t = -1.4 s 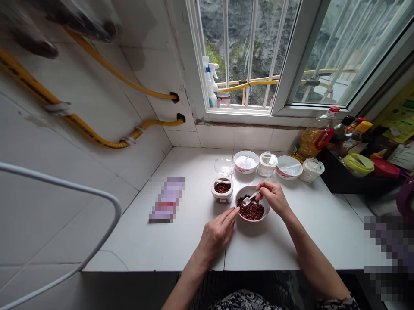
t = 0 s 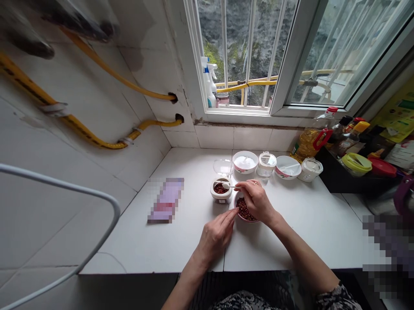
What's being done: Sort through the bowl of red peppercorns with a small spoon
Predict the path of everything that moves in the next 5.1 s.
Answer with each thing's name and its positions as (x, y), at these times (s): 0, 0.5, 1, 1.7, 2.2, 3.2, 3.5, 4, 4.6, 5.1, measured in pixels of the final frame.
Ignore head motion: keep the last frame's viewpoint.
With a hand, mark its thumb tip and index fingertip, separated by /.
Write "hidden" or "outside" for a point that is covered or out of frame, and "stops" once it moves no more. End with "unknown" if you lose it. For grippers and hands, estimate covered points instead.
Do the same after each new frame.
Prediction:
small white plastic spoon: (231, 187) (249, 198) (246, 202) (249, 200) (246, 191) (249, 199) (245, 202) (249, 199) (249, 194) (242, 185)
right hand: (241, 188)/(234, 188) (256, 191)/(252, 195) (253, 194)/(249, 198) (257, 191)/(253, 193) (253, 185)/(250, 186) (255, 194)/(249, 199) (251, 196)/(245, 203) (255, 193)/(250, 198) (257, 187)/(253, 190) (252, 180)/(248, 182)

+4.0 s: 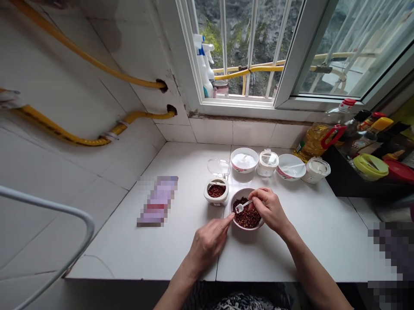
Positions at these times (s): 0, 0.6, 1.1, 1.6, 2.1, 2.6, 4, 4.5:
small white plastic spoon: (246, 204) (246, 198) (239, 189) (230, 187) (237, 189) (249, 196) (241, 196) (242, 200)
right hand: (254, 198)/(248, 203) (255, 191)/(252, 194) (250, 185)/(246, 186) (241, 190)/(236, 188) (247, 189)/(242, 189) (258, 191)/(253, 194) (250, 196)/(242, 194) (247, 196)/(241, 201)

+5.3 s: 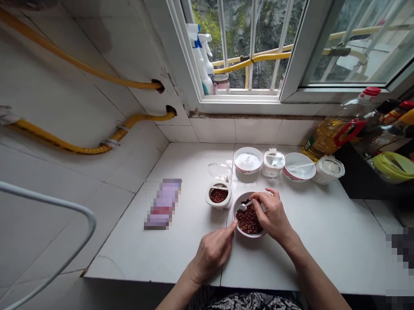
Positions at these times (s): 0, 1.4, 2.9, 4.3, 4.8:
right hand: (254, 199)/(249, 203) (259, 194)/(258, 198) (256, 200)/(252, 207) (257, 200)/(254, 206) (261, 193)/(259, 196)

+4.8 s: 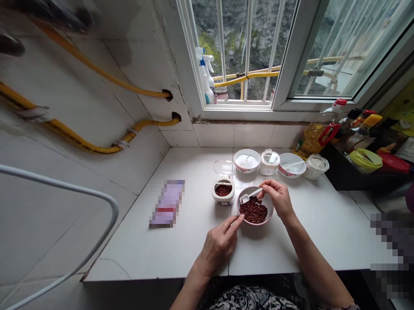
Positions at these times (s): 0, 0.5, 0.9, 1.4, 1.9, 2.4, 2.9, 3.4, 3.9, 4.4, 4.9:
small white plastic spoon: (252, 195) (233, 187) (255, 203) (254, 201) (251, 204) (249, 205) (252, 202) (240, 183) (254, 193) (252, 198) (253, 198)
right hand: (261, 184)/(260, 187) (245, 189)/(238, 190) (260, 195)/(257, 201) (262, 190)/(260, 195) (259, 192)/(257, 197) (256, 195)/(254, 201) (260, 192)/(258, 197) (252, 182)/(248, 181) (262, 187)/(257, 192) (260, 190)/(256, 195) (261, 191)/(256, 195)

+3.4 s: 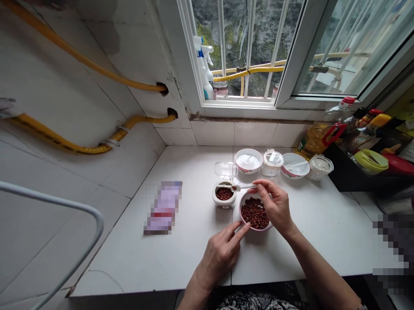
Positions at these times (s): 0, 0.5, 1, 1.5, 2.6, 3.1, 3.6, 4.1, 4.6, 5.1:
small white plastic spoon: (244, 187) (258, 197) (256, 201) (256, 201) (256, 202) (235, 192) (255, 207) stops
right hand: (256, 186)/(252, 184) (266, 191)/(261, 195) (264, 193)/(260, 198) (264, 194)/(260, 198) (266, 191)/(263, 196) (248, 195)/(238, 196) (262, 201)/(257, 207) (264, 197)/(260, 202) (261, 198)/(257, 203) (265, 196)/(261, 202)

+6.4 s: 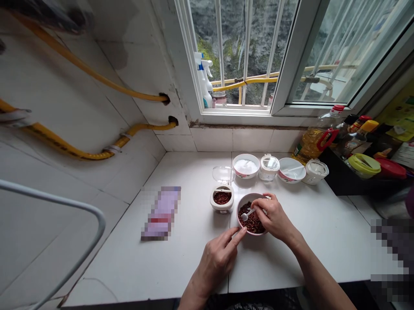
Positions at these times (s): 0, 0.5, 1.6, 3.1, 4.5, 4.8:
small white plastic spoon: (249, 213) (253, 205) (232, 194) (251, 211) stops
right hand: (256, 204)/(252, 213) (261, 196)/(258, 202) (246, 196)/(237, 197) (260, 203)/(256, 209) (261, 203)/(257, 210) (263, 201)/(259, 207)

